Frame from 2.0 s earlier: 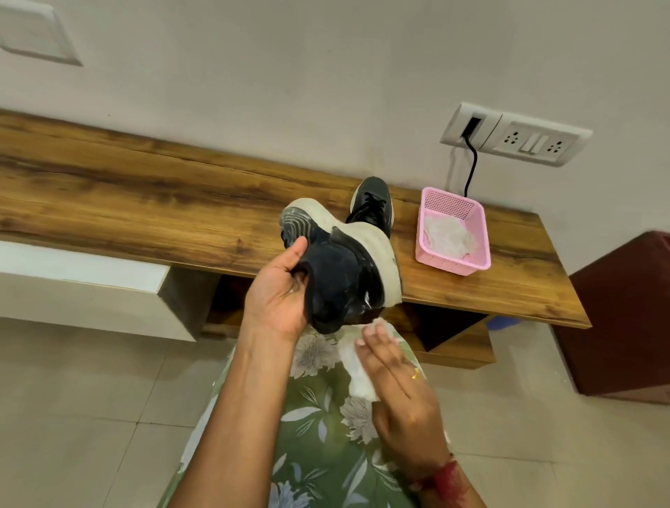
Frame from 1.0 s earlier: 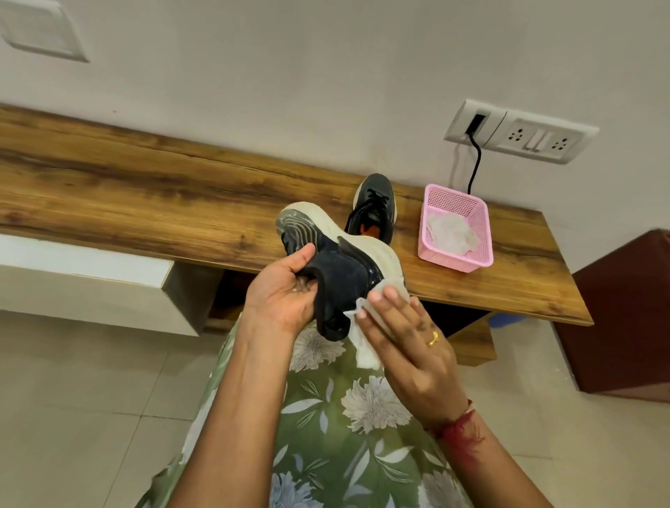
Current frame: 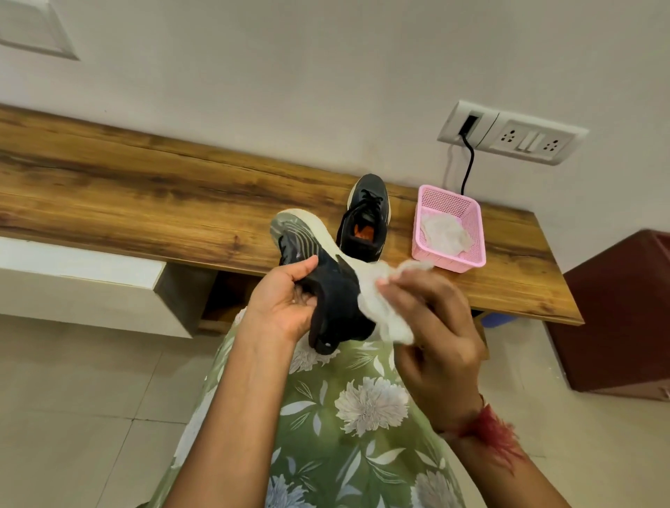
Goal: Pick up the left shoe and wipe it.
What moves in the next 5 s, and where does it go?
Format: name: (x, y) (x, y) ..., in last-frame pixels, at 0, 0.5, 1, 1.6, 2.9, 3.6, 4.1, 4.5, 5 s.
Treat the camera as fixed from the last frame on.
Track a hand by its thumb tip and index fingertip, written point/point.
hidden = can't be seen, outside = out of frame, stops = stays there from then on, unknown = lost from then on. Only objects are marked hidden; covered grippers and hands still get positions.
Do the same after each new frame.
left hand: (322, 261)/(332, 261) (307, 244)/(336, 245) (332, 236)/(347, 223) (340, 243)/(362, 243) (313, 225)/(363, 252) (316, 225)/(366, 245) stops
right hand: (416, 308)/(391, 276) (382, 373)/(350, 344) (360, 313)/(351, 262) (363, 304)/(356, 256) (356, 306)/(320, 281) (381, 278)/(362, 249) (359, 309)/(338, 293) (372, 283)/(348, 259) (373, 299)/(344, 280)

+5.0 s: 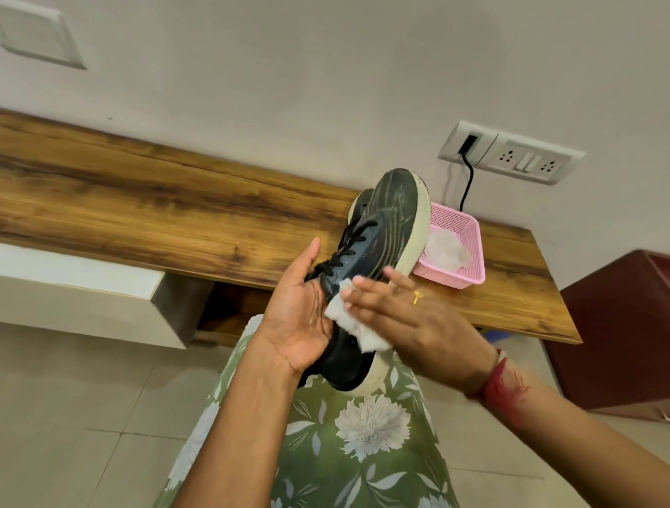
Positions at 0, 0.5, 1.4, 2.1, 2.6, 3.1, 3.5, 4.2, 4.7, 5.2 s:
left hand: (321, 239)/(372, 262) (321, 233)/(376, 260) (303, 228)/(370, 264) (339, 268)/(364, 267) (331, 252)/(367, 274) (296, 227)/(364, 270) (294, 227)/(361, 278) (308, 227)/(371, 260) (326, 237)/(371, 269) (361, 288)/(375, 270)
right hand: (377, 317)/(348, 297) (443, 232)/(423, 197) (378, 285)/(354, 258) (387, 279)/(362, 249) (352, 316)/(324, 294) (360, 302)/(334, 281) (346, 356)/(301, 321) (387, 282)/(373, 244) (348, 343)/(323, 314) (404, 308)/(386, 269)

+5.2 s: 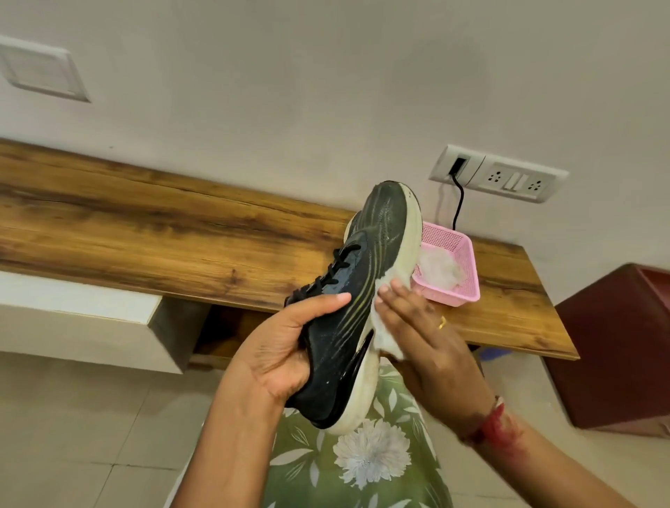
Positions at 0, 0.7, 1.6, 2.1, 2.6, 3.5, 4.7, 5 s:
left hand: (355, 313)/(369, 293) (342, 295)/(370, 298) (328, 264)/(373, 284) (318, 264)/(367, 288) (349, 280)/(371, 283) (355, 296)/(365, 297) (324, 295)/(345, 295) (337, 300)/(352, 301)
right hand: (399, 329)/(380, 292) (383, 371)/(355, 320) (393, 332)/(371, 288) (359, 395)/(336, 344) (347, 414)/(325, 374) (380, 316)/(366, 279) (384, 326)/(363, 295) (417, 269)/(407, 229)

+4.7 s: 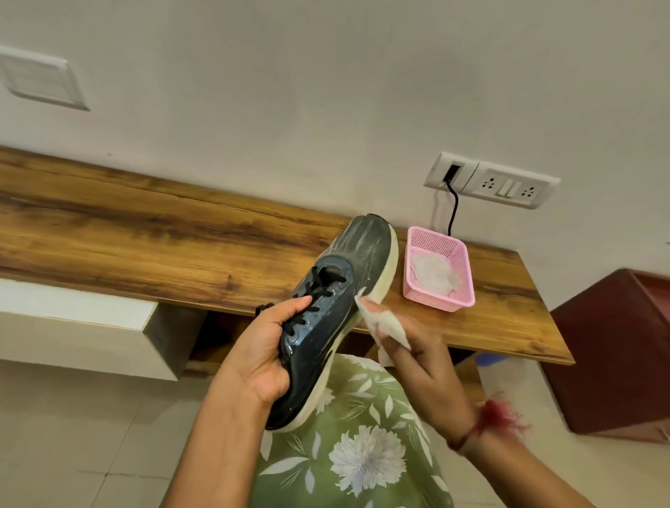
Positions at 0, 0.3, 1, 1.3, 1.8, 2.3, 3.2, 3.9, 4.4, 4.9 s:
left hand: (318, 301)/(339, 301) (331, 306)/(346, 307) (323, 303)/(332, 310) (330, 309)/(345, 319) (339, 311)/(345, 315) (328, 315)/(329, 311) (329, 322)/(332, 318) (326, 323)/(331, 319) (340, 334)/(342, 328) (328, 301)/(349, 307)
right hand: (377, 332)/(356, 301) (410, 275)/(400, 235) (424, 297)/(405, 257) (403, 307)/(385, 268) (425, 296)/(412, 254) (396, 337)/(372, 291) (404, 338)/(381, 300) (405, 321)/(382, 290) (445, 285)/(433, 256) (398, 317)/(386, 288)

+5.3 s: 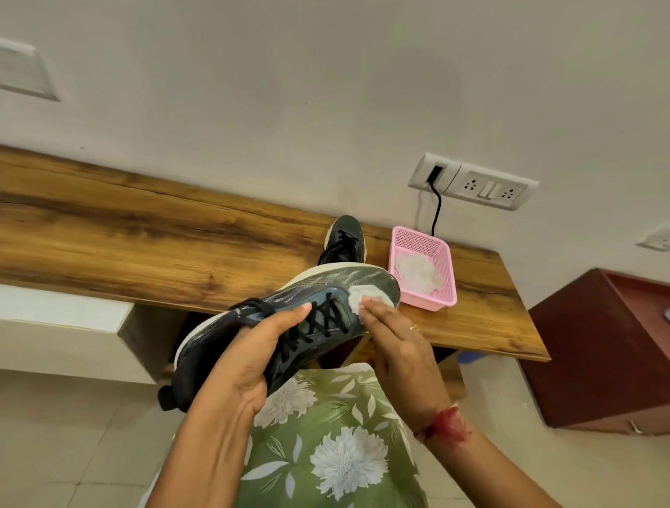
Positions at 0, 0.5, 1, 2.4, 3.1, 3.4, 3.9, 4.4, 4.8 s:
left hand: (314, 312)/(321, 316) (317, 320)/(324, 325) (312, 331)/(309, 324) (302, 301)/(327, 318) (312, 304)/(323, 302) (313, 310)/(320, 306) (316, 311)/(318, 306) stops
right hand: (377, 335)/(363, 309) (397, 320)/(386, 293) (374, 345)/(361, 323) (408, 290)/(398, 266) (412, 292)/(411, 264) (406, 297)/(398, 271) (376, 303)/(368, 285) (397, 286)/(390, 270) (381, 308)/(375, 286)

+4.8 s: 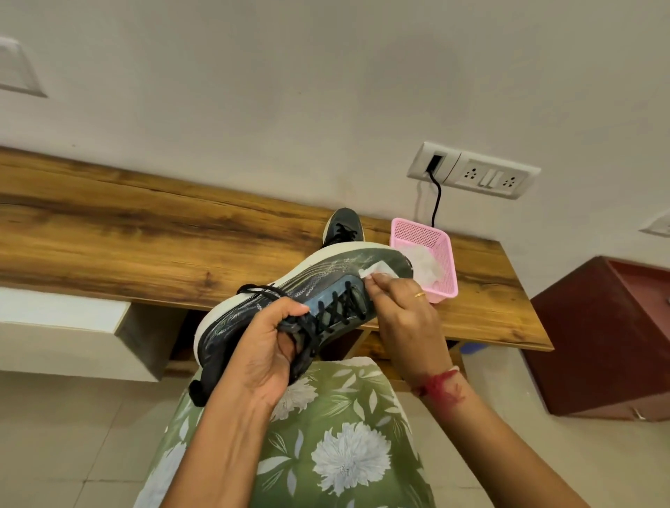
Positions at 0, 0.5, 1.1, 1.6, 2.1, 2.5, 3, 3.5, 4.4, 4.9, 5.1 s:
left hand: (314, 310)/(317, 305) (310, 324)/(312, 297) (265, 282)/(315, 286) (292, 286)/(305, 280) (290, 296)/(294, 288) (285, 296)/(300, 286) (283, 302)/(299, 294) (298, 313)/(317, 309) (280, 315)/(295, 312) (294, 320)/(313, 315) (287, 319)/(304, 315)
right hand: (380, 302)/(373, 280) (406, 289)/(400, 263) (408, 287)/(401, 264) (415, 271)/(405, 250) (369, 299)/(358, 281) (388, 293)/(381, 273) (372, 315)/(357, 293) (394, 295)/(386, 275) (368, 344)/(357, 324) (387, 306)/(383, 289) (374, 329)/(369, 308)

